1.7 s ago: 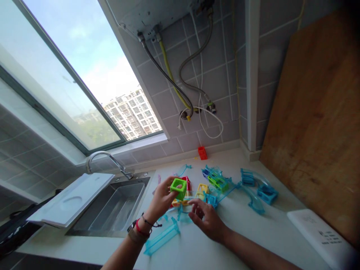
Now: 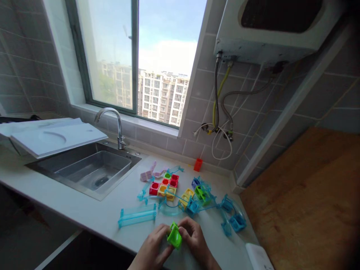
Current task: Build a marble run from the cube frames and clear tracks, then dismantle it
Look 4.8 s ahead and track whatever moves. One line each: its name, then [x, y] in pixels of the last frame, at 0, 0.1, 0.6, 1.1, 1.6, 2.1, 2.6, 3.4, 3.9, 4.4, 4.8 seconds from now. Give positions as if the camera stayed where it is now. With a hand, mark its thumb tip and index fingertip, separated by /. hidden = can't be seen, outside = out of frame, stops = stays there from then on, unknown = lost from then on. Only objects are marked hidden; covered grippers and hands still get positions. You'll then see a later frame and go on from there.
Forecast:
curved clear blue track: [205, 187] [205, 187] [205, 187] [205, 187] [207, 188] [210, 189] [210, 187] [210, 186] [212, 187] [214, 187] hidden
short clear blue track: hidden hidden hidden hidden hidden hidden hidden [211, 183] [199, 174] [202, 175] hidden
left hand: [174, 243]/[176, 242] [174, 240]/[176, 239] [167, 231]/[172, 224] [166, 231]/[169, 223] [167, 231]/[168, 225] [166, 230]/[168, 225] [199, 197]/[202, 192] [198, 189]/[203, 182] [192, 176]/[192, 170] [195, 174]/[196, 172] [194, 188]/[201, 186]
right hand: [180, 228]/[179, 231] [180, 227]/[179, 230] [180, 227]/[178, 225] [208, 200]/[208, 196] [206, 190]/[206, 185] [210, 189]/[209, 187] [211, 188]/[210, 186] [207, 189]/[212, 180] [212, 187]/[211, 185] [217, 189]/[219, 182] [204, 195]/[203, 186]

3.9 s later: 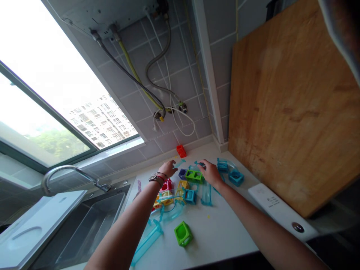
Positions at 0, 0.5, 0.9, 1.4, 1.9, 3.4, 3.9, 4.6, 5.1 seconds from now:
green cube frame: [183, 234] [183, 234] [183, 234] [183, 234] [183, 234] [174, 227] [174, 228] [176, 221] [176, 221]
green double cube frame: [194, 176] [194, 176] [192, 176] [194, 170] [197, 163] [180, 193] [181, 192] [178, 201] [177, 203]
curved clear blue track: [199, 165] [200, 164] hidden hidden hidden [204, 171] stops
left hand: [177, 168]/[176, 163] [178, 164]/[180, 161] [185, 178]/[190, 171] [180, 174]/[186, 162] [181, 177]/[186, 171] [170, 229]/[167, 216] [167, 227]/[167, 214] [172, 219]/[169, 210] [172, 219]/[171, 211]
right hand: [198, 166]/[197, 164] [203, 164]/[201, 156] [195, 178]/[190, 171] [195, 173]/[193, 168] [199, 161]/[199, 161] [181, 197]/[176, 184] [181, 197]/[176, 184] [180, 212]/[171, 196] [181, 217]/[170, 197]

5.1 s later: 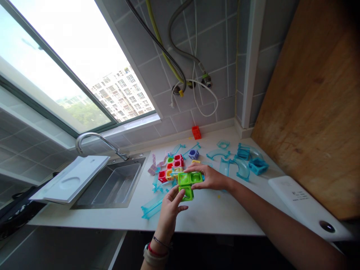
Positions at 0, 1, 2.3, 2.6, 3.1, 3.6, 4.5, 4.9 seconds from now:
green cube frame: [186, 194] [186, 197] [189, 198] [190, 201] [190, 201] [191, 201] [192, 201] [193, 200]
green double cube frame: [190, 178] [189, 183] [183, 186] [183, 187] [184, 187] [184, 188] [186, 185] [188, 186]
right hand: [192, 191]/[184, 172] [193, 196]/[182, 178] [190, 180]/[185, 173] [190, 182]/[186, 173] [190, 185]/[186, 174] [190, 184]/[186, 175] [189, 175]/[186, 175] [189, 177]/[186, 178]

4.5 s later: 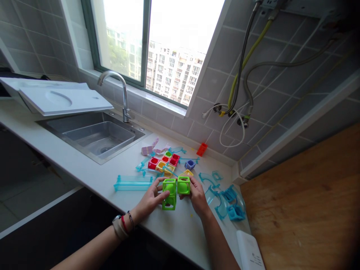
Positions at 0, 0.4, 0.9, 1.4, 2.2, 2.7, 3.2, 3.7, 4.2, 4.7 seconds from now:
green double cube frame: [177, 186] [177, 187] [176, 193] [177, 196] [178, 193] stops
green cube frame: [168, 154] [168, 154] [168, 154] [168, 154] [168, 154] [168, 154] [169, 151] [170, 148] [170, 146] [171, 144]
left hand: [170, 191]/[168, 180] [170, 194]/[168, 180] [175, 202]/[173, 183] [176, 211]/[176, 187] [160, 163]/[164, 162] [169, 154]/[167, 151] unknown
right hand: [187, 180]/[181, 177] [185, 181]/[179, 179] [185, 184]/[177, 180] [183, 187]/[176, 182] [198, 179]/[191, 179] [195, 176]/[188, 180] [192, 178]/[187, 186] [192, 177]/[186, 183] [191, 178]/[185, 184] [190, 178]/[186, 186]

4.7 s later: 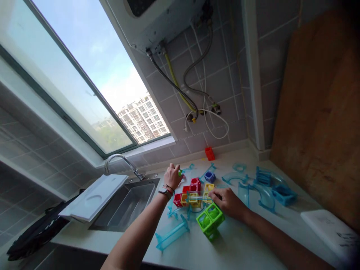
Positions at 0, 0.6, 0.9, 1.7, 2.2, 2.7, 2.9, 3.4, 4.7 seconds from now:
green cube frame: [179, 173] [177, 172] [179, 176] [177, 177] [186, 204] outside outside [241, 252] [223, 240]
left hand: [183, 174]/[180, 170] [182, 169]/[176, 171] [185, 180]/[179, 180] [180, 167]/[181, 172] [180, 187]/[185, 193] [195, 261]/outside outside [219, 245]/[197, 216] [211, 230]/[205, 211]
right hand: [210, 194]/[213, 204] [210, 194]/[213, 204] [210, 195]/[213, 203] [210, 194]/[212, 203] [211, 192]/[208, 194] outside outside [251, 264]/[244, 238] [229, 238]/[228, 227]

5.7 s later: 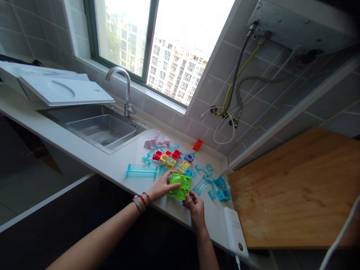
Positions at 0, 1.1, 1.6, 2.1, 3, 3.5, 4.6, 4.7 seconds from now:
green cube frame: [173, 191] [172, 186] [169, 184] [173, 186] [175, 192] stops
green double cube frame: [181, 181] [178, 175] [175, 173] [179, 176] [181, 182] [181, 183] [182, 190] [182, 188]
left hand: [180, 185]/[178, 174] [177, 178]/[175, 172] [175, 177]/[173, 170] [177, 180]/[175, 172] [181, 187]/[179, 175] [181, 189]/[180, 175] [183, 205]/[183, 178] [183, 203]/[183, 176]
right hand: [187, 195]/[186, 190] [184, 200]/[191, 190] [185, 198]/[190, 188] [182, 202]/[187, 190] [187, 200]/[195, 184] [186, 200]/[193, 185] [189, 198]/[195, 186] [193, 197]/[196, 186]

